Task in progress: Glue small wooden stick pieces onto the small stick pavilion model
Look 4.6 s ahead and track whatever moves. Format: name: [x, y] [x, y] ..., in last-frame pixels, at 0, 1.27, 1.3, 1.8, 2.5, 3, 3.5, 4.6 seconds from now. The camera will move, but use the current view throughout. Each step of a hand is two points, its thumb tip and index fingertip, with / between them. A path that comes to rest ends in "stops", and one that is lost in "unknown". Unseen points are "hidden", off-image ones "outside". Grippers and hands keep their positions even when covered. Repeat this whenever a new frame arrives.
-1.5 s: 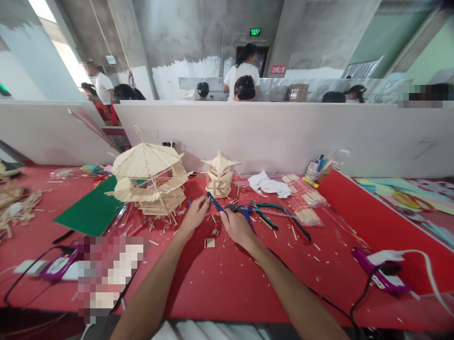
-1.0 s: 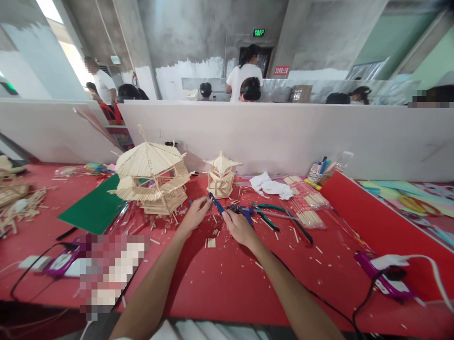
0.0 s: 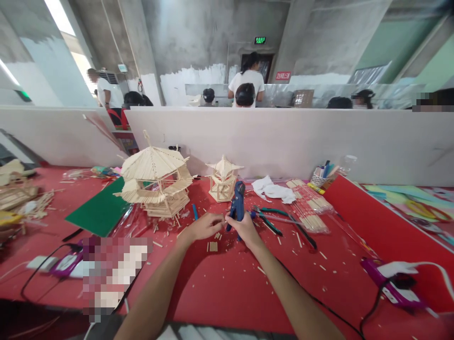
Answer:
blue-handled cutting pliers: [238, 204] [234, 208] [234, 208] [230, 208] [222, 210] stops
small wooden stick piece: [224, 220] [222, 220] [222, 220] [215, 206] [213, 201] [214, 201] [213, 203] hidden
left hand: [224, 223]/[222, 230] [225, 221]/[228, 209] [225, 221]/[228, 209] [216, 205]/[213, 207] [213, 200]/[211, 204] [214, 202]/[212, 207] [214, 203]/[213, 210] [211, 208]/[212, 210]
right hand: [226, 216]/[229, 213] [226, 217]/[229, 213] [226, 217]/[229, 213] [224, 215]/[226, 214] [224, 215]/[221, 219] [223, 216]/[222, 219] [223, 217]/[222, 218] [222, 215]/[222, 223]

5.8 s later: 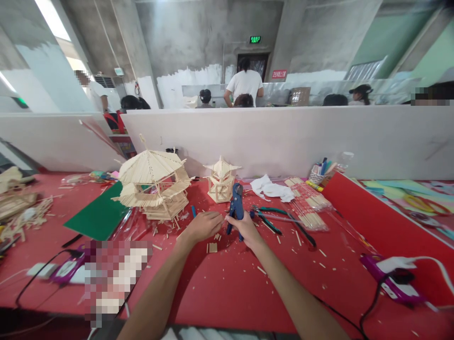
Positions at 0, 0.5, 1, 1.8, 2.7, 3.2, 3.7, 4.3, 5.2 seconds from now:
small wooden stick piece: hidden [226, 219] [224, 218] [223, 219] [222, 218] [222, 218] [220, 211] [224, 216] [225, 218]
left hand: [223, 223]/[220, 228] [228, 221]/[228, 229] [227, 223]/[224, 221] [228, 222]/[225, 221] [226, 221]/[223, 220] [227, 221]/[224, 221] [223, 214]/[220, 214] [229, 220]/[225, 220] [229, 222]/[226, 220]

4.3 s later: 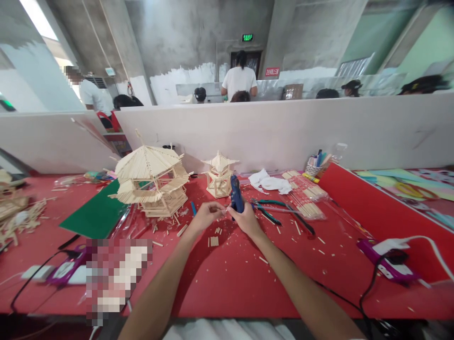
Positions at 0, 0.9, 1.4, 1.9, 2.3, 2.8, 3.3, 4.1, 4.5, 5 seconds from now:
blue-handled cutting pliers: [237, 197] [235, 200] [233, 200] [223, 203] [220, 204] stops
small wooden stick piece: [224, 210] [224, 211] [222, 208] [215, 200] stops
left hand: [228, 213]/[225, 213] [229, 215]/[226, 214] [225, 210]/[222, 211] [216, 201]/[213, 202] stops
right hand: [229, 206]/[232, 205] [229, 208]/[230, 206] [228, 205]/[229, 207] [226, 208]/[226, 215] stops

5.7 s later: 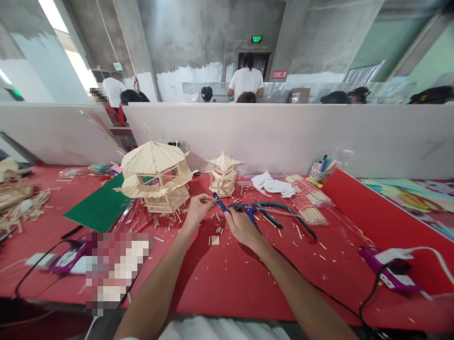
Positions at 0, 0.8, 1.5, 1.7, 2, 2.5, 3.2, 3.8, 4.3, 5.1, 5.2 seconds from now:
blue-handled cutting pliers: [223, 206] [222, 206] [222, 206] [222, 206] [222, 206] [222, 206] [221, 206] [220, 205] [223, 202] [231, 223] [230, 225]
right hand: [226, 212]/[225, 215] [226, 213]/[225, 215] [226, 213]/[224, 214] [225, 213]/[223, 214] [225, 213]/[224, 215] [226, 212]/[224, 215] [225, 212]/[223, 215] [223, 213]/[223, 217] [229, 207]/[226, 214] [232, 231]/[238, 226] [231, 234]/[240, 228]

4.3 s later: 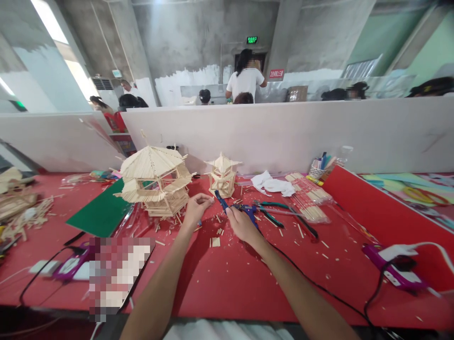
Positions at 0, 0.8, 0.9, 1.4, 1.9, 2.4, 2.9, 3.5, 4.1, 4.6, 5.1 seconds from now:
blue-handled cutting pliers: [223, 203] [233, 224] [232, 226] [233, 239] [238, 241] stops
small wooden stick piece: [214, 198] [216, 204] [217, 205] [221, 209] [225, 211] [226, 213] [226, 216] [229, 209] [227, 208] [225, 213] [221, 220]
left hand: [215, 200]/[211, 201] [218, 206]/[216, 205] [220, 208]/[218, 206] [224, 210]/[220, 211] [227, 214]/[224, 214] [226, 213]/[223, 214] [227, 220]/[224, 222] [219, 209]/[219, 212] [225, 210]/[223, 212] [226, 213]/[223, 216] [211, 246]/[214, 233]
right hand: [228, 209]/[226, 216] [232, 232]/[239, 227] [231, 235]/[240, 229] [225, 232]/[235, 221] [229, 212]/[227, 213] [227, 215]/[228, 216] [226, 216]/[228, 219] [230, 210]/[232, 212] [229, 209]/[228, 211] [227, 212]/[228, 215] [223, 220]/[221, 221]

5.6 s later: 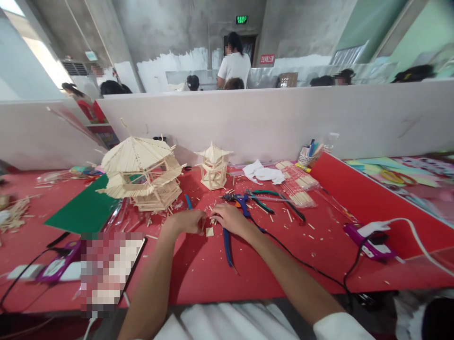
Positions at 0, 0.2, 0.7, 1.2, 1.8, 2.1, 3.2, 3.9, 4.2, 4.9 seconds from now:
left hand: [200, 234]/[202, 228] [195, 222]/[203, 220] [197, 217]/[203, 218] [200, 227]/[202, 226] [200, 230]/[204, 225] [205, 242]/[208, 227] [211, 213]/[212, 204] [205, 231]/[205, 231] [208, 216]/[211, 217] [213, 202]/[214, 203]
right hand: [212, 218]/[211, 218] [209, 220]/[209, 220] [206, 224]/[207, 224] [214, 216]/[214, 218] [219, 219]/[215, 213] [225, 217]/[220, 213] [214, 207]/[216, 202] [216, 204]/[217, 201] [217, 203]/[219, 200] [220, 199]/[223, 199]

